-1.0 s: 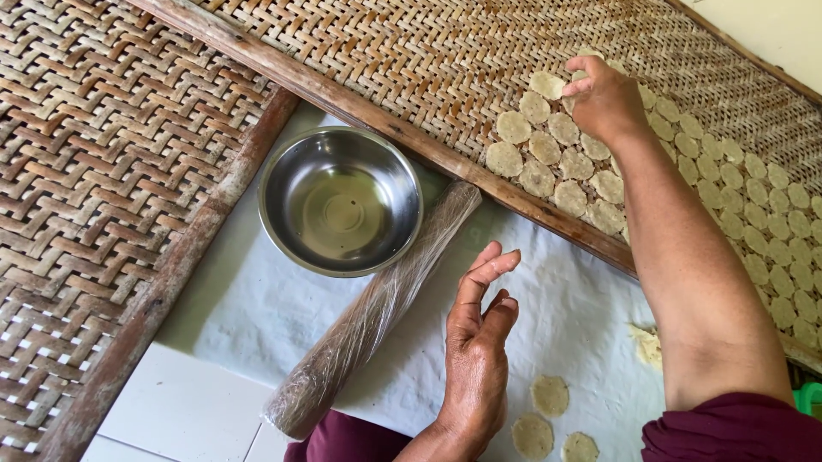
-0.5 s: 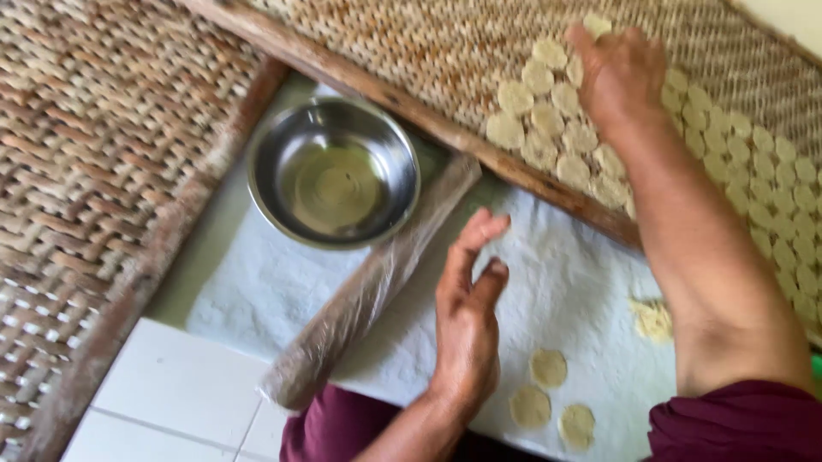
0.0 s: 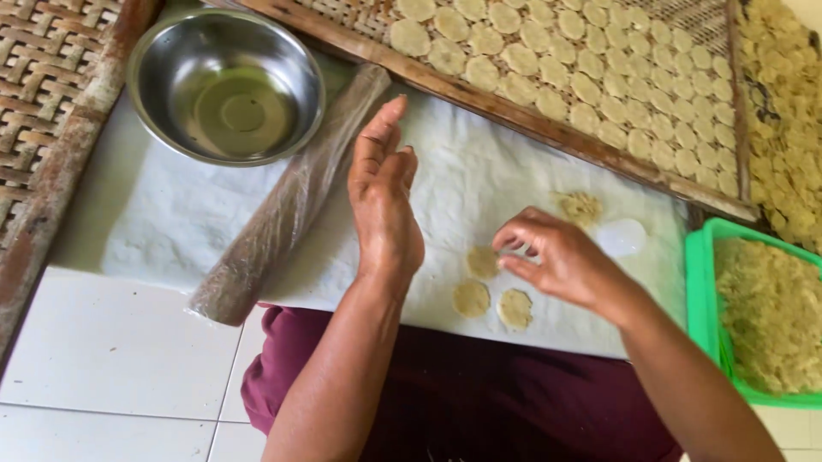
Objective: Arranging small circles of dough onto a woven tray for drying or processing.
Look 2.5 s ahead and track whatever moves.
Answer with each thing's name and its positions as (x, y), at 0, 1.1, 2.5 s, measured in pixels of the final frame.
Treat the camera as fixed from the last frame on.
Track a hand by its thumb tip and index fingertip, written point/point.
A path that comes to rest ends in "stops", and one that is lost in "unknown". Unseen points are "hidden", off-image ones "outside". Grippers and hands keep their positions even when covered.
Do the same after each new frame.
flat dough circle: (483, 261) (483, 266) outside
left hand: (407, 159)/(398, 104) (413, 163)/(405, 111) (449, 206)/(461, 154)
right hand: (501, 259)/(499, 242) (508, 271)/(484, 248) outside

